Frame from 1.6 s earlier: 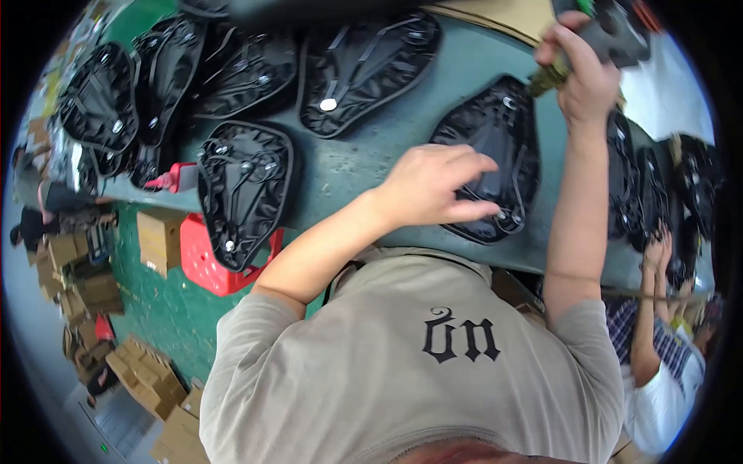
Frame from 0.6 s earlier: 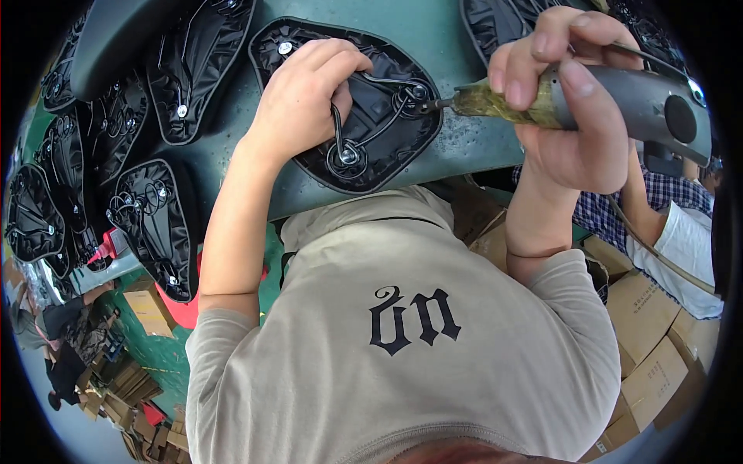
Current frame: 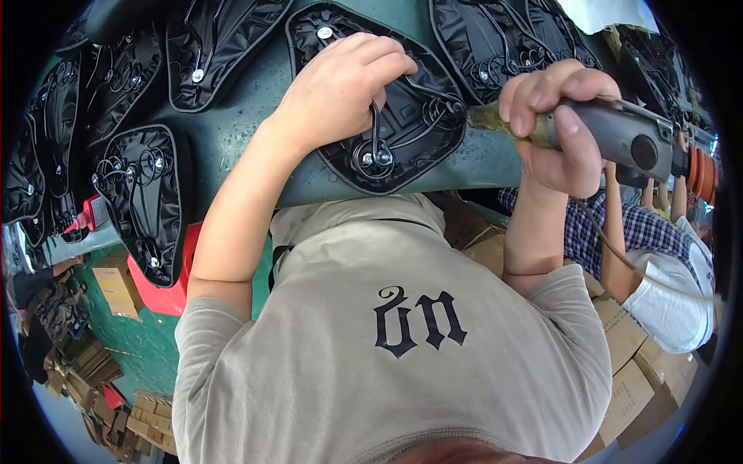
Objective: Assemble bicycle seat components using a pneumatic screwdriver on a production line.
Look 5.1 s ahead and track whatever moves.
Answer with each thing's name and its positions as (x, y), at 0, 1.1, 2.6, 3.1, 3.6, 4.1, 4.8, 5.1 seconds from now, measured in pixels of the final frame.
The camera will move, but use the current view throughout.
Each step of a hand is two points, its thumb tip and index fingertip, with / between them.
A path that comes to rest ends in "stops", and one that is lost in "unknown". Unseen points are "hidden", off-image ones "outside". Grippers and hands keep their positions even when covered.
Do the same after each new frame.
pneumatic screwdriver: (604, 133) (561, 218) (555, 122) (550, 132) (636, 97) outside outside outside
black bicycle saddle: (377, 99) (338, 114) (66, 133) (76, 138) stops
black bicycle saddle: (482, 49) (482, 49) (482, 49) (477, 26) (378, 126) stops
left hand: (370, 81)/(406, 67) (345, 116)/(335, 80) (47, 137)/(32, 176) (440, 23)/(405, 27) (330, 101)/(319, 94) (334, 110)/(318, 100) (332, 106)/(316, 104) (327, 104)/(313, 111)
right hand: (568, 117)/(573, 78) (477, 186)/(505, 128) (493, 105)/(511, 76) (495, 123)/(519, 91) (604, 68)/(613, 22) outside outside outside

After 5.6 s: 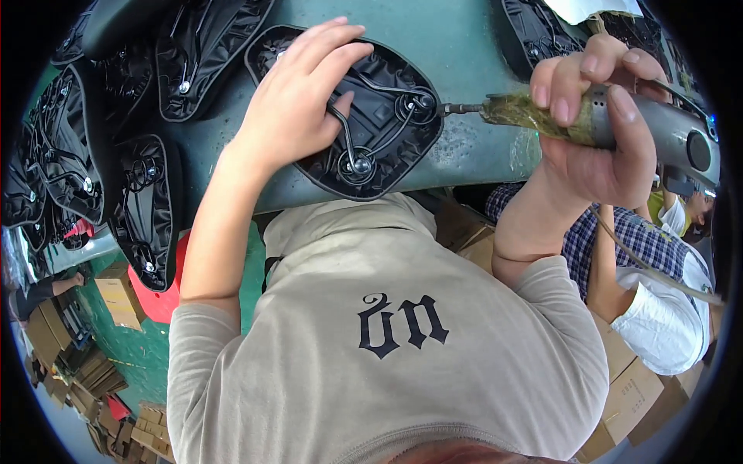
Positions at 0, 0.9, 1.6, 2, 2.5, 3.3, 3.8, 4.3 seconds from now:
pneumatic screwdriver: (621, 125) (620, 162) (550, 121) (557, 115) (548, 97) (543, 108) (558, 136) (546, 141)
black bicycle saddle: (352, 114) (342, 102) (344, 92) (337, 94) (318, 103) hidden hidden hidden
left hand: (338, 91)/(360, 48) (354, 89)/(340, 66) (351, 94)/(337, 69) (349, 94)/(335, 65) (323, 114)/(289, 87) unknown
right hand: (627, 119)/(634, 53) (642, 173)/(657, 98) (502, 105)/(516, 46) (520, 106)/(542, 56) (501, 78)/(514, 60) (499, 80)/(517, 66) (510, 101)/(538, 79) (506, 116)/(531, 99)

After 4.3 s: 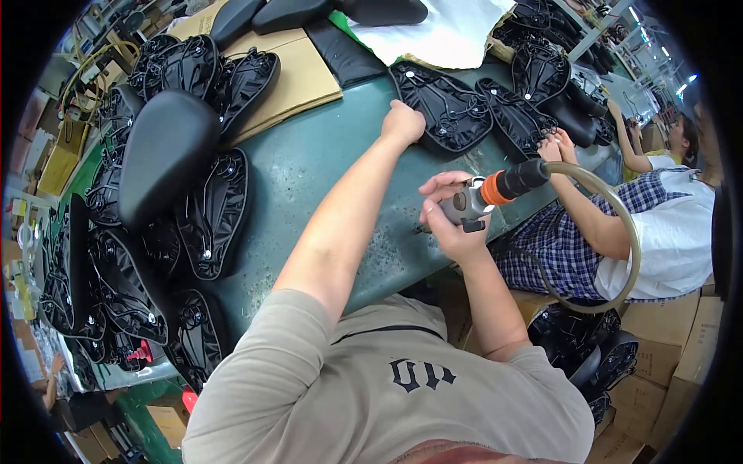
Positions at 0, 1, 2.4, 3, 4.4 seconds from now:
pneumatic screwdriver: (467, 204) (307, 168) (439, 176) (403, 161) (429, 222)
black bicycle saddle: (443, 108) (342, 256) (326, 237) (325, 234) (333, 234)
left hand: (412, 112)/(396, 113) (311, 246)/(299, 242) (309, 212)/(322, 189) (315, 210)/(323, 198) (344, 232)/(325, 213)
right hand: (427, 205)/(439, 179) (278, 129)/(282, 113) (435, 172)/(413, 129) (381, 168)/(368, 136) (389, 230)/(396, 202)

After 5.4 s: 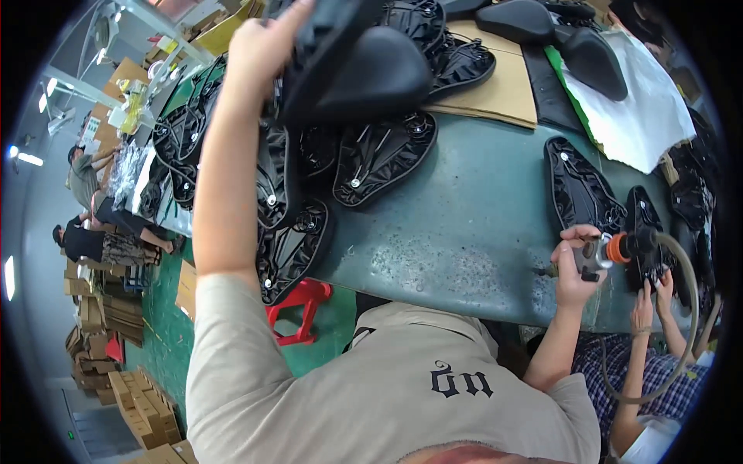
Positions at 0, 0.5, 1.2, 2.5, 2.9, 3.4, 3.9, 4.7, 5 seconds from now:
pneumatic screwdriver: (592, 254) (595, 264) (597, 309) (528, 160) (574, 188) (612, 238) (595, 221) (604, 286) (588, 288)
black bicycle saddle: (319, 46) (315, 29) (305, 97) stops
black bicycle saddle: (583, 191) (583, 191) (566, 204) (463, 266) (462, 267) (476, 227) (475, 221) (470, 229) (471, 232)
left hand: (309, 15)/(288, 48) (302, 20)/(270, 20) (535, 201)/(530, 195) (446, 237)/(439, 226) (441, 220)/(426, 232) (475, 205)/(496, 187) (484, 203)/(492, 194) (487, 218)/(488, 200) (483, 230)/(485, 208)
right hand: (563, 242)/(577, 228) (566, 248)/(582, 235) (563, 287)/(587, 265) (503, 148)/(506, 147) (537, 176)/(541, 147) (587, 219)/(605, 189) (571, 210)/(580, 180) (604, 285)/(608, 229) (581, 294)/(586, 240)

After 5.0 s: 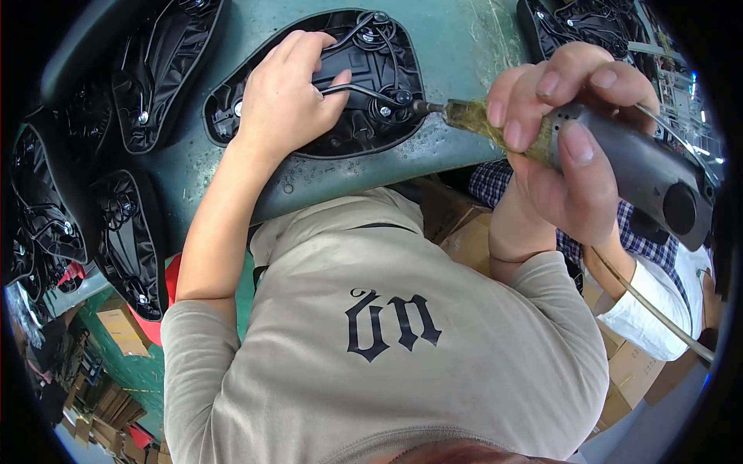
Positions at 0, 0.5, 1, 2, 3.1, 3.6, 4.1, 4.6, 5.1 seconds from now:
pneumatic screwdriver: (615, 157) (592, 172) (535, 138) (530, 83) (535, 82) (527, 71) (580, 82) outside outside
black bicycle saddle: (323, 87) (319, 89) (315, 94) outside hidden hidden hidden hidden hidden
black bicycle saddle: hidden hidden hidden hidden hidden hidden outside (322, 125) (327, 111)
left hand: (340, 78)/(331, 47) (340, 77)/(333, 46) (342, 79)/(332, 56) outside unknown
right hand: (585, 156)/(609, 68) (559, 180)/(597, 99) (471, 123)/(508, 68) (486, 67)/(505, 48) (481, 57)/(505, 36) (472, 47)/(498, 29) (521, 42)/(542, 28) outside outside

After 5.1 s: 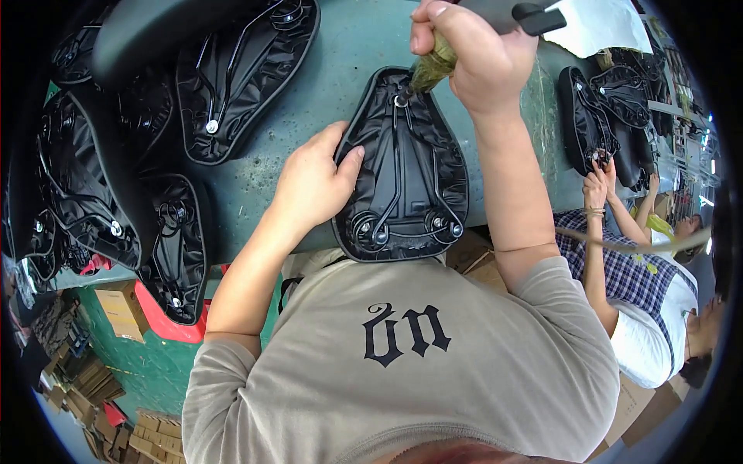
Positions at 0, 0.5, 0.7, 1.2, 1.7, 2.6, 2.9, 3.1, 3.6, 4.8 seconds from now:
pneumatic screwdriver: (476, 23) (459, 48) (589, 118) (626, 249) (600, 161) (614, 257) (613, 270) (579, 242) (574, 246) (550, 139)
black bicycle saddle: (401, 168) (399, 172) (397, 173) (423, 140) (414, 134) (401, 157) (398, 133) (387, 132) (386, 131) hidden
left hand: (355, 152)/(342, 128) (360, 155)/(339, 146) (342, 138)/(332, 152) (362, 104)/(333, 85) (426, 83)/(419, 77) (424, 111)/(398, 122) (411, 99)/(385, 110) (416, 104)/(389, 108) (422, 104)/(392, 111) unknown
right hand: (439, 11)/outside (439, 14)/outside (549, 69)/(563, 18) (620, 237)/(646, 198) (557, 129)/(575, 103) (616, 242)/(652, 218) (603, 261)/(644, 223) (542, 221)/(578, 182) (547, 230)/(581, 196) (516, 125)/(535, 110)

